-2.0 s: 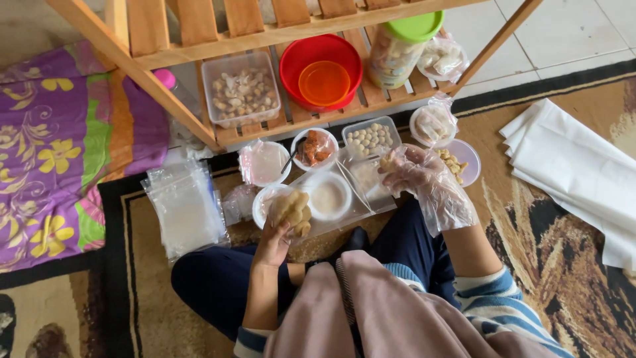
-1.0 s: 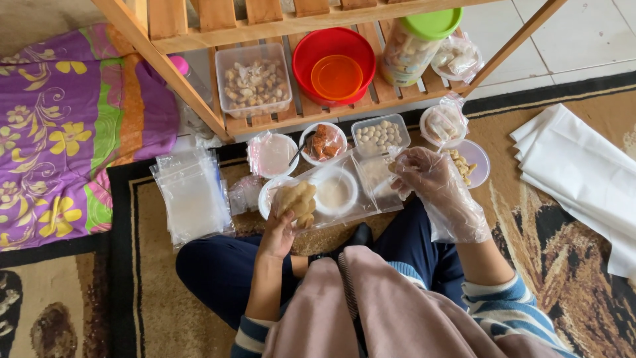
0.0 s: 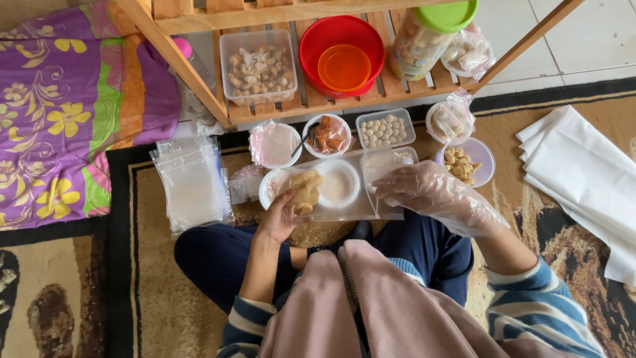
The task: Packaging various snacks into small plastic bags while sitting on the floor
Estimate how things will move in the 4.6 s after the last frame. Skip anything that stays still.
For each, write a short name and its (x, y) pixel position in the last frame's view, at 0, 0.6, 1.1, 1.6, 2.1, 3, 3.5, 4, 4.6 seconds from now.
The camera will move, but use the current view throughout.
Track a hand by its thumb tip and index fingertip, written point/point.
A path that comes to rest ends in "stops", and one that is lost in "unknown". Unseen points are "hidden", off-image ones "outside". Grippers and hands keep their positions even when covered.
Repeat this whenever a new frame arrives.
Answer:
clear zip bag of pale snacks: (323, 189) (329, 186) (289, 185) (273, 188) (289, 188) (290, 190) (282, 193) (264, 196) (246, 198)
round orange lid: (344, 68) (344, 68) (344, 68) (348, 60) (464, 148) (473, 152) (466, 152) (465, 158) (465, 158)
left hand: (293, 189)/(304, 180) (293, 174)/(316, 174) (268, 190)/(279, 192) (246, 202)/(262, 193) (260, 198)/(272, 200) (261, 200)/(272, 199) (251, 198)/(264, 208) (235, 206)/(249, 205) (216, 215)/(233, 209)
right hand: (390, 190)/(374, 185) (388, 184)/(373, 165) (466, 101)/(462, 101) (357, 93)/(345, 59) (488, 149)/(482, 153) (479, 147)/(513, 128) (456, 152)/(475, 137) (401, 146)/(405, 133) (353, 134)/(357, 124)

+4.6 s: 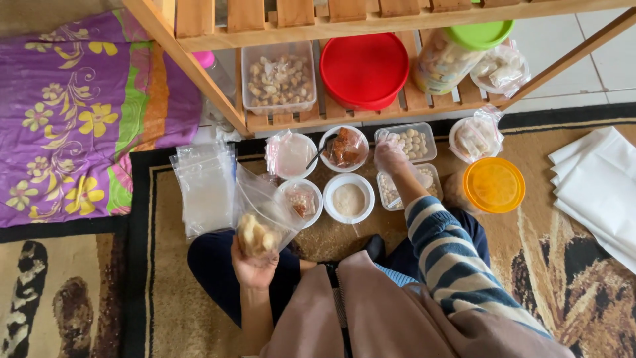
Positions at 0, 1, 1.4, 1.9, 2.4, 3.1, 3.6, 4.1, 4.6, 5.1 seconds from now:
right hand: (376, 151)/(380, 141) (381, 151)/(381, 148) (377, 159)/(378, 157) (377, 155)/(377, 157) (373, 164)/(375, 163) (380, 159)/(383, 156) (377, 152)/(384, 146) (371, 152)/(375, 149) (388, 143)/(389, 142) (387, 151)/(376, 138)

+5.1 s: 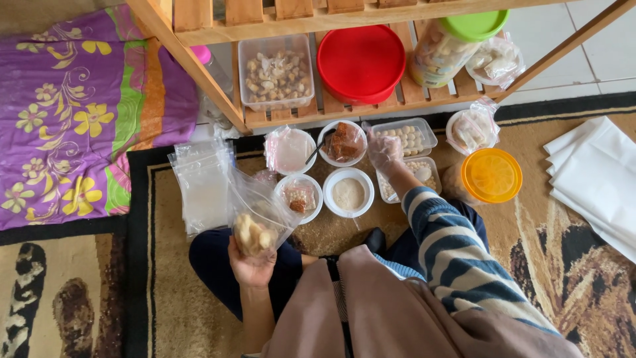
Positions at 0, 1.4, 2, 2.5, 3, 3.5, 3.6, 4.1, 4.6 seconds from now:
clear zip bag of pale snacks: (259, 217) (274, 205) (273, 208) (281, 205) (295, 204) (298, 204) (299, 204) (307, 198) (321, 202)
clear rectangular lid: (401, 136) (367, 82) stops
left hand: (230, 234)/(245, 223) (245, 221)/(258, 220) (244, 219)/(258, 220) (250, 223)/(267, 213) (265, 214)/(284, 201) (268, 215)/(285, 210) (268, 214)/(286, 207) (274, 199)/(293, 203) (285, 200)/(303, 207)
right hand: (382, 145)/(371, 132) (414, 147)/(415, 150) (411, 138)/(413, 142) (404, 128)/(410, 134) (404, 131)/(410, 135) (431, 112)/(430, 115) (425, 114)/(422, 119) (421, 115)/(420, 120) (381, 180)/(377, 174)

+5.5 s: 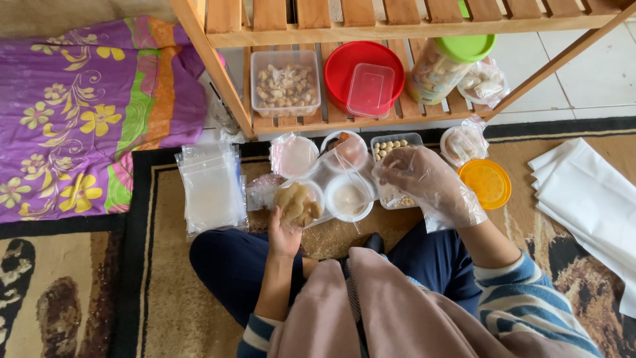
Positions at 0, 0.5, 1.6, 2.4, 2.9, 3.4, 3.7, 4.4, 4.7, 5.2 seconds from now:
clear zip bag of pale snacks: (318, 189) (320, 188) (269, 194) (276, 194) (274, 193) (266, 195) (268, 197) (292, 188) (354, 185) (354, 195)
clear rectangular lid: (371, 91) (371, 91) (400, 108) (401, 146) (397, 145) (395, 144) (398, 146) stops
left hand: (275, 201)/(289, 193) (282, 199)/(301, 202) (249, 210)/(266, 207) (254, 212)/(270, 208) (254, 211)/(269, 207) (246, 213)/(262, 206) (248, 213)/(263, 206) (274, 202)/(288, 197) (324, 184)/(339, 196) (331, 193)/(340, 206)
right hand: (378, 176)/(378, 174) (380, 181)/(373, 176) (418, 133)/(414, 136) (394, 165)/(389, 164) (396, 155)/(400, 151) (366, 157)/(384, 148) (379, 151)/(390, 147) (361, 192)/(369, 154) (347, 224)/(338, 157) (354, 223)/(357, 138)

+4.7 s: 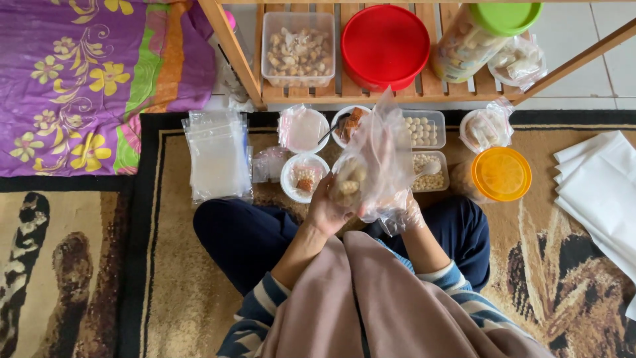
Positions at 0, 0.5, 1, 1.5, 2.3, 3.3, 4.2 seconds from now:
clear zip bag of pale snacks: (364, 167) (362, 177) (360, 179) (345, 167) (347, 170) (298, 189) (245, 202)
left hand: (332, 163)/(346, 177) (339, 173)/(346, 187) (328, 175)/(350, 174) (307, 159)/(332, 159) (303, 191)/(307, 164) (250, 199)/(266, 182) (209, 210)/(222, 203)
right hand: (352, 208)/(349, 136) (359, 208)/(371, 117) (361, 227)/(404, 130) (393, 183)/(414, 131) (410, 161)/(408, 150) (343, 193)/(332, 187) (302, 179)/(310, 167)

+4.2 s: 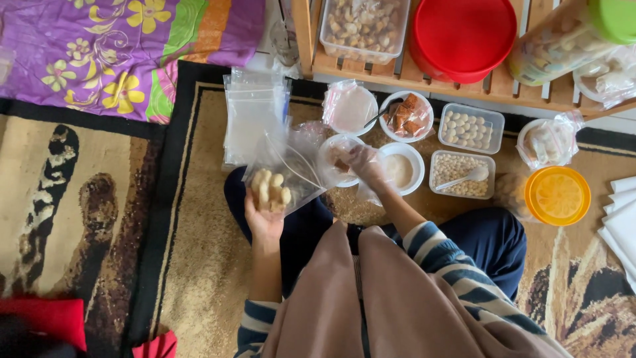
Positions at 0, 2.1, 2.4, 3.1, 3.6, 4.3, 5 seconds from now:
clear zip bag of pale snacks: (279, 177) (486, 117) (479, 100) (488, 104) stops
tiny clear plastic bag: hidden hidden hidden (337, 92) (343, 92) (416, 174) (404, 191)
left hand: (245, 181)/(258, 174) (302, 175)/(294, 159) (301, 158)/(296, 145) (337, 110)/(335, 109) (340, 102)/(338, 98) (406, 186)/(413, 171) (385, 188)/(386, 190)
right hand: (339, 162)/(349, 150) (541, 140)/(540, 121) (530, 117)/(550, 111) (476, 165)/(491, 155) (448, 171)/(458, 157) (400, 188)/(431, 152) (415, 198)/(420, 196)

